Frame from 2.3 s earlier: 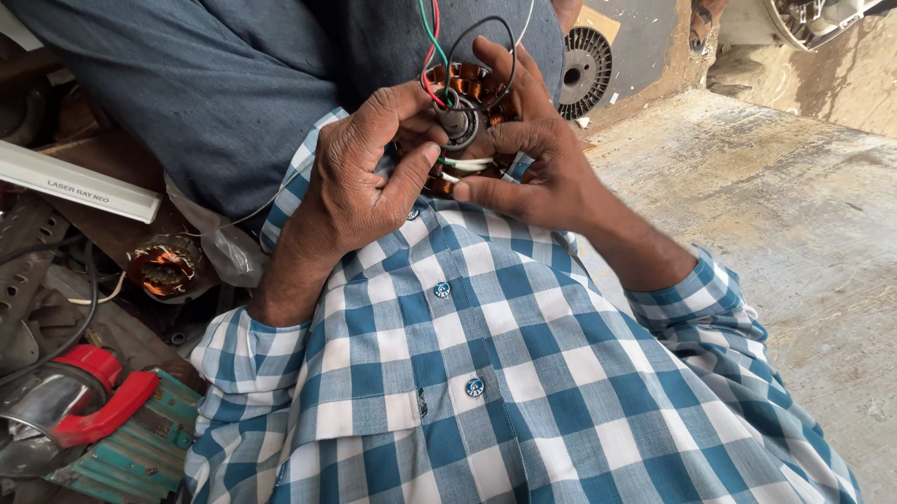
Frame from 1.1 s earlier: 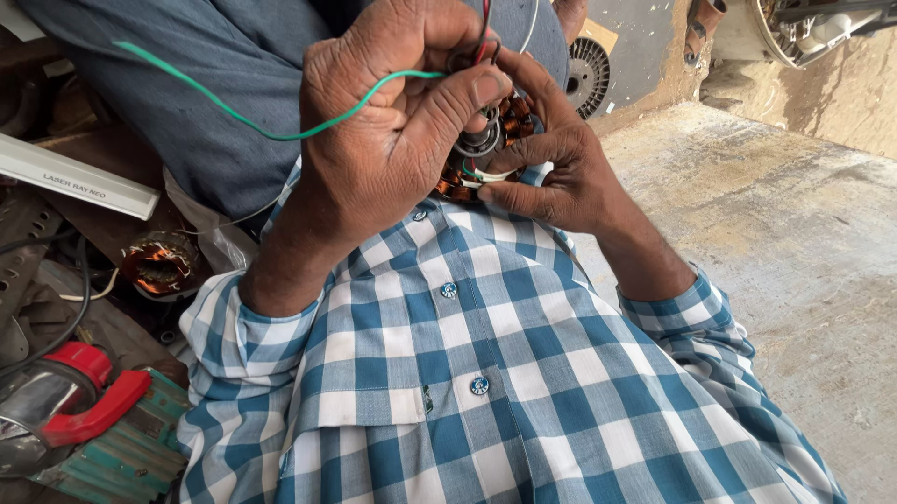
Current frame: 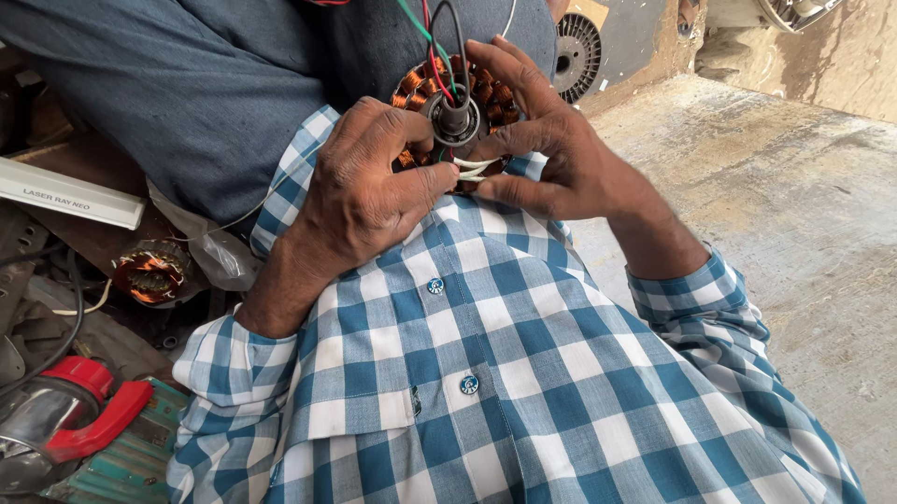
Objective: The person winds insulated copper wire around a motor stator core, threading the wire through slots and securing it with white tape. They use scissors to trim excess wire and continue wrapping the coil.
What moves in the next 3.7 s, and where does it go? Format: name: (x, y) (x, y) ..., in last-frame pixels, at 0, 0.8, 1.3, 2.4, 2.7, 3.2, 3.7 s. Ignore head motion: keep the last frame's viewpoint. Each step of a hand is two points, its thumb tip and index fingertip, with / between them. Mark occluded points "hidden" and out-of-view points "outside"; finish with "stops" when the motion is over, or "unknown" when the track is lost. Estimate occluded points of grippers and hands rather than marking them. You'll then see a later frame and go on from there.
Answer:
copper-wound motor stator with lead wires: (455, 123) (453, 124) (454, 123) (454, 126) (456, 131) (467, 151) (450, 125)
left hand: (454, 178)/(454, 172) (450, 175)/(434, 159) (450, 175)/(445, 164) (470, 103)/(459, 92) (478, 83)/(485, 82) (497, 77)/(514, 71) (328, 67)/(314, 46)
right hand: (483, 198)/(469, 165) (472, 165)/(469, 154) (477, 186)/(468, 157) (461, 178)/(455, 162) stops

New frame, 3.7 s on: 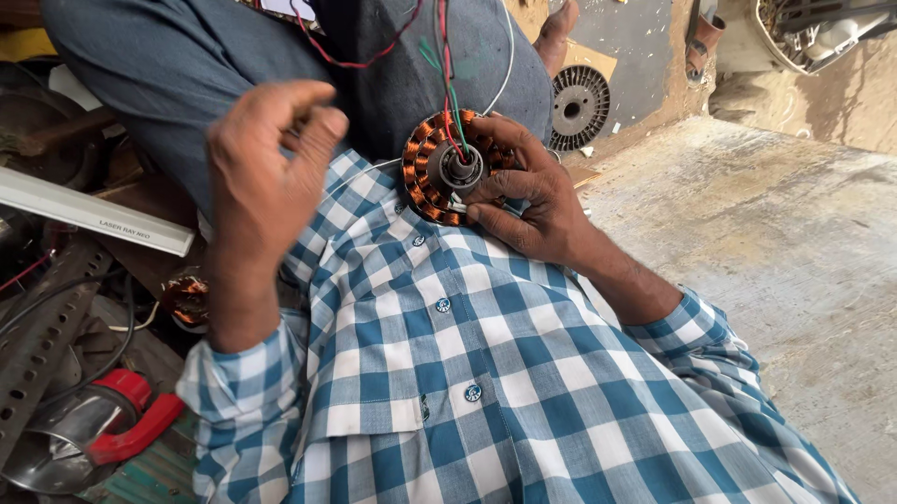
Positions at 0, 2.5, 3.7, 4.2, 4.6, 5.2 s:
copper-wound motor stator with lead wires: (458, 167) (440, 97) (480, 153) stops
orange-handled scissors: hidden outside (468, 208) (466, 228) (470, 220) (476, 217)
left hand: (356, 121)/(346, 104) outside (440, 95)/(429, 87) (435, 144)/(423, 137) (449, 169)/(435, 164) (434, 178)/(432, 160)
right hand: (472, 215)/(469, 201) (577, 153)/(581, 93) (478, 261)/(444, 197) (468, 281)/(439, 205) (478, 267)/(447, 197) (483, 272)/(447, 202)

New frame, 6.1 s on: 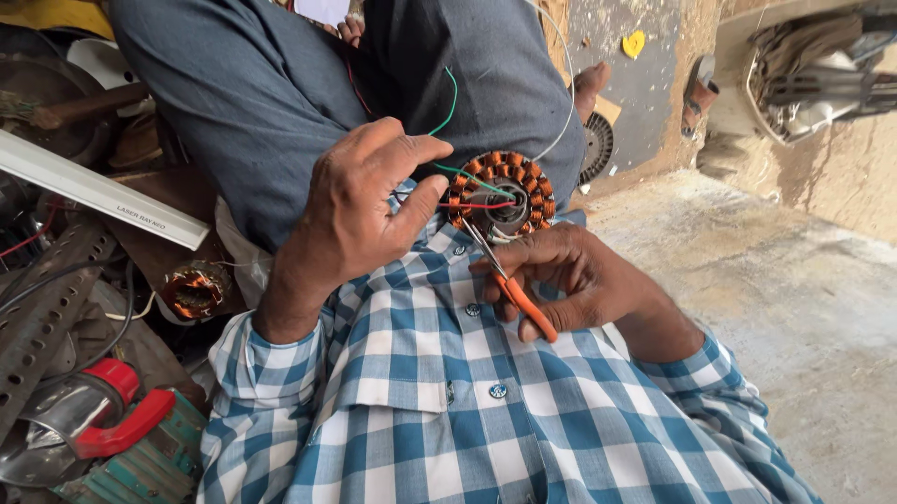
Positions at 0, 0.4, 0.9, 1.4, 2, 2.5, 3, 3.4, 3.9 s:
orange-handled scissors: (507, 281) (491, 272) (486, 260) (482, 256) (485, 254) (487, 251) (488, 249) (504, 263) (517, 262)
left hand: (440, 178)/(437, 153) (454, 214)/(444, 201) (457, 224)/(454, 214) (446, 216)/(440, 216) (454, 229)/(444, 228) (449, 216)/(439, 217) (453, 226)/(444, 225) (416, 186)/(418, 180) (455, 205)/(441, 192)
right hand: (536, 333)/(483, 269) (504, 331)/(465, 251) (491, 322)/(461, 243) (490, 312)/(458, 239) (494, 306)/(459, 238) (491, 302)/(455, 236) (495, 300)/(455, 232) (524, 324)/(478, 253) (538, 317)/(497, 253)

